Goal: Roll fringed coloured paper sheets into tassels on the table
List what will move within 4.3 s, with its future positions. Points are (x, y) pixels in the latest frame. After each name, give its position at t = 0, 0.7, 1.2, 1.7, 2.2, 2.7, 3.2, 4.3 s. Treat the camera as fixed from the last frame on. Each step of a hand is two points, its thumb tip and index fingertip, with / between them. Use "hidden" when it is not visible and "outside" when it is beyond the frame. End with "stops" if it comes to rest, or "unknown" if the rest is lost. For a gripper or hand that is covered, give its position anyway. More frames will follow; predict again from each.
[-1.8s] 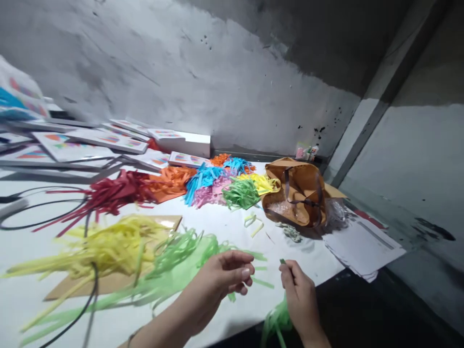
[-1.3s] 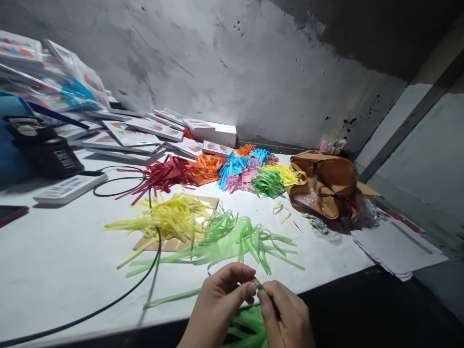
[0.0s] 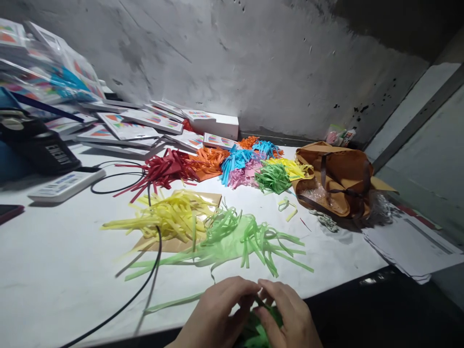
green fringed paper tassel: (260, 327) (250, 322) (196, 236) (187, 222) (178, 237) stops
green fringed paper sheet: (232, 243) (232, 243) (240, 237) (235, 241) (235, 255) (255, 268) (242, 272) (242, 266)
left hand: (247, 299)/(262, 298) (235, 308)/(251, 311) (151, 200)/(154, 192) (209, 254)/(218, 234) (230, 279)/(238, 274) (219, 284)/(234, 286) (236, 297)/(245, 298) (226, 260)/(229, 265)

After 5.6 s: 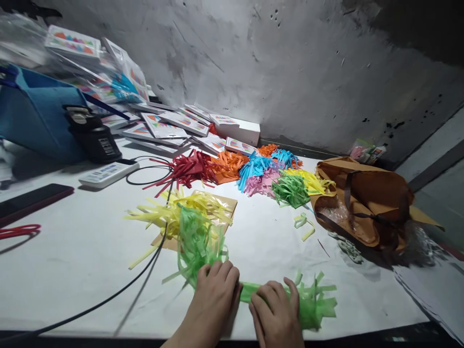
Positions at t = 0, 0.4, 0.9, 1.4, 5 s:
green fringed paper sheet: (248, 292) (246, 301) (254, 302) (247, 306) hidden
left hand: (234, 281)/(238, 283) (240, 291)/(240, 306) (232, 287)/(238, 295) (241, 297)/(244, 307) (368, 218)/(366, 220)
right hand: (258, 299)/(253, 299) (255, 305)/(248, 309) (278, 298)/(272, 306) (253, 303)/(245, 310) unknown

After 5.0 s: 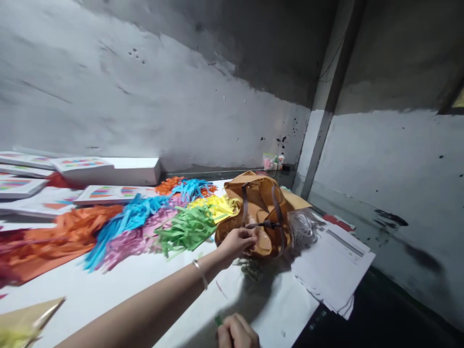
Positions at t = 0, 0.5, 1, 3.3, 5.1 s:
left hand: (260, 232)/(260, 235) outside unknown

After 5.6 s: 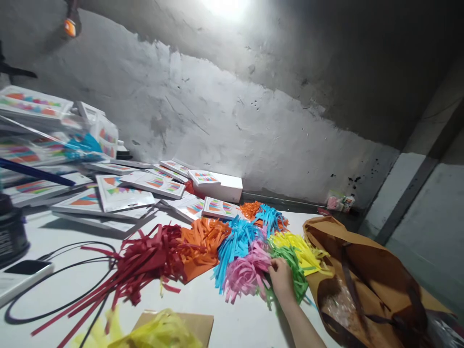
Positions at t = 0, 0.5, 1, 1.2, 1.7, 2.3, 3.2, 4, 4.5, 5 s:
pink fringed paper sheet: hidden (259, 258) (265, 253) (264, 254) (268, 255) (288, 250) outside hidden hidden outside
stack of pink fringed paper: (248, 271) (246, 276) (252, 267) (252, 270) (254, 273) (243, 254) (259, 260) stops
right hand: (266, 260)/(268, 265) (277, 250)/(278, 248) (273, 252)/(271, 251) (274, 252)/(272, 252) (271, 251)/(271, 250) (322, 245)/(323, 244) outside/(325, 338) unknown

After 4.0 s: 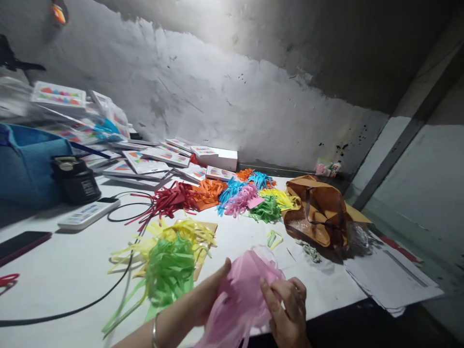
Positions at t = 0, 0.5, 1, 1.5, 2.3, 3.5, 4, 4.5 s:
pink fringed paper sheet: (243, 295) (240, 297) (225, 311) (227, 298) (227, 298) (233, 297) stops
right hand: (274, 297)/(263, 280) (276, 307)/(263, 294) (241, 325)/(228, 312) (262, 296)/(248, 285) (250, 314)/(240, 320) (252, 281)/(250, 288) (241, 294)/(235, 300) (252, 293)/(246, 298)

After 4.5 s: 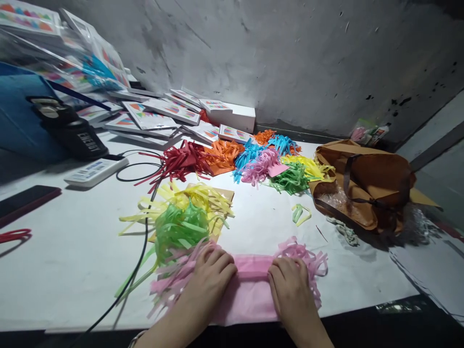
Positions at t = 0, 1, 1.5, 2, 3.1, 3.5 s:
left hand: (231, 269)/(236, 274) (244, 272)/(243, 274) (234, 277)/(237, 279) (230, 266)/(236, 270) (241, 276)/(240, 279) (233, 268)/(237, 274)
right hand: (275, 272)/(267, 275) (255, 270)/(248, 276) (271, 273)/(264, 279) (269, 264)/(268, 270) (259, 277)/(253, 285) (267, 273)/(261, 282)

